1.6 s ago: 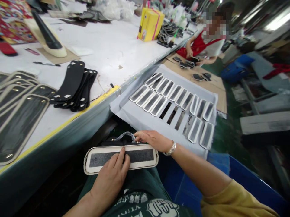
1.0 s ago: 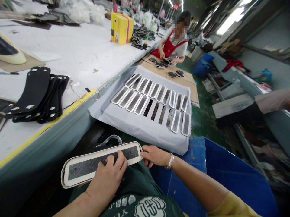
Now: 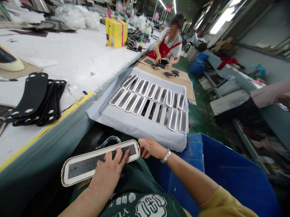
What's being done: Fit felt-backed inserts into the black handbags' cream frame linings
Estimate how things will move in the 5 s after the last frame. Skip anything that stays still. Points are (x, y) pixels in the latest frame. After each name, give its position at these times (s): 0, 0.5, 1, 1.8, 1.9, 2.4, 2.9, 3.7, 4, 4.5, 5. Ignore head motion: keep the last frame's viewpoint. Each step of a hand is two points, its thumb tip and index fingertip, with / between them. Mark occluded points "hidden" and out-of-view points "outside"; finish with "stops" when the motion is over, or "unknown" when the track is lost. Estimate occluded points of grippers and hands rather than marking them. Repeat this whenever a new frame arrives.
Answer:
right hand: (137, 141)/(140, 149) (135, 143)/(138, 150) (136, 149)/(138, 151) (138, 151)/(138, 151) (137, 151)/(138, 151) (131, 150)/(136, 150) (132, 149)/(136, 151) (137, 145)/(138, 149) (136, 149)/(138, 150) stops

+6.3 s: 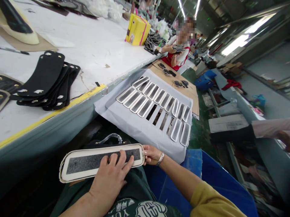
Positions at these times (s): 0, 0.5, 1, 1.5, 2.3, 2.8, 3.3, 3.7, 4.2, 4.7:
black handbag with cream frame and felt insert: (103, 160) (101, 161) (100, 161) (101, 162) (108, 160) (106, 163) (107, 161) (104, 164) (109, 161) (111, 160)
left hand: (126, 180)/(133, 157) (126, 179)/(132, 157) (126, 180)/(133, 158) (123, 180)/(132, 159) (126, 188)/(131, 154) (51, 165)/(50, 169) (61, 167)/(55, 175) (62, 167)/(57, 175) (62, 166)/(50, 178) (63, 166)/(55, 177)
right hand: (144, 152)/(141, 153) (140, 152)/(142, 153) (137, 153)/(143, 153) (141, 153)/(144, 154) (136, 156)/(143, 154) (136, 156)/(144, 154) (137, 154)/(143, 155) (88, 181)/(87, 171) (67, 198)/(63, 174) (73, 196)/(66, 172)

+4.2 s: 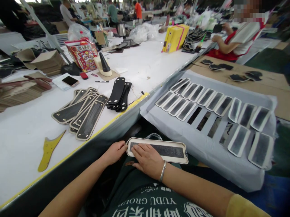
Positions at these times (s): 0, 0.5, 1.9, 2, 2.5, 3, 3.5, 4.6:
left hand: (129, 145)/(124, 151) (130, 145)/(126, 150) (130, 148)/(127, 148) (131, 148)/(128, 149) (134, 149)/(129, 157) (134, 152)/(129, 158) (132, 151)/(127, 154) (130, 145)/(129, 144)
right hand: (133, 166)/(130, 150) (135, 166)/(132, 149) (141, 154)/(137, 138) (142, 153)/(137, 139) (137, 160)/(135, 141) (138, 158)/(136, 140) stops

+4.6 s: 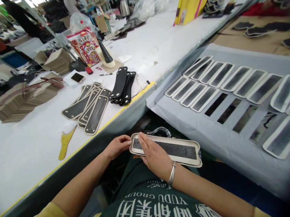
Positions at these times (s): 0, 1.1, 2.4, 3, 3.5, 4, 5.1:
black handbag with cream frame and felt insert: (165, 149) (164, 149) (165, 149) (164, 148) (149, 140) (146, 147) (160, 151)
left hand: (132, 142)/(131, 141) (135, 145)/(130, 150) (130, 138)/(127, 149) (135, 141)/(128, 147) (136, 142)/(126, 144) (133, 145)/(124, 146) (136, 143)/(128, 144)
right hand: (141, 155)/(138, 137) (142, 152)/(135, 142) (142, 154)/(137, 144) (142, 154)/(136, 143) (141, 148)/(136, 143) (141, 146)/(142, 130) (200, 156)/(203, 158)

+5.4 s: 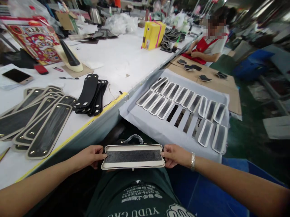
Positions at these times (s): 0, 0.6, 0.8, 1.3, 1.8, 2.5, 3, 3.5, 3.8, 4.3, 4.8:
left hand: (110, 154)/(101, 157) (106, 157)/(96, 159) (110, 151)/(109, 141) (124, 148)/(129, 148) (125, 151)/(129, 150) (125, 147)/(130, 148) (124, 153)/(132, 149) (123, 153)/(133, 147) (124, 155)/(134, 151) (123, 154)/(134, 150) (125, 156)/(134, 151)
right hand: (157, 153)/(165, 156) (160, 154)/(166, 155) (155, 149)/(153, 143) (141, 149)/(136, 149) (142, 152)/(136, 150) (141, 148)/(139, 150) (143, 152)/(137, 149) (144, 152)/(137, 150) (144, 152)/(136, 150) (144, 155)/(137, 150) (143, 157)/(136, 150)

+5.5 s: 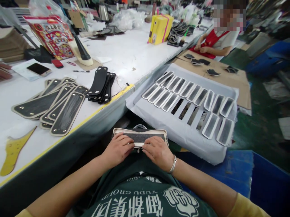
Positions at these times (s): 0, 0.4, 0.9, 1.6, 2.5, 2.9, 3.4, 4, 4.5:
left hand: (132, 148)/(135, 146) (134, 146)/(135, 146) (135, 144)/(135, 146) (136, 142)/(134, 144) (140, 155)/(147, 148) (142, 155)/(150, 147) (146, 154)/(150, 147) (153, 154)/(160, 147) (149, 132)/(151, 129)
right hand: (143, 149)/(144, 149) (143, 144)/(144, 146) (143, 144)/(145, 147) (143, 142)/(146, 144) (158, 146)/(158, 147) (158, 144)/(158, 146) (162, 146)/(164, 141) (164, 146)/(164, 146) (161, 130)/(158, 128)

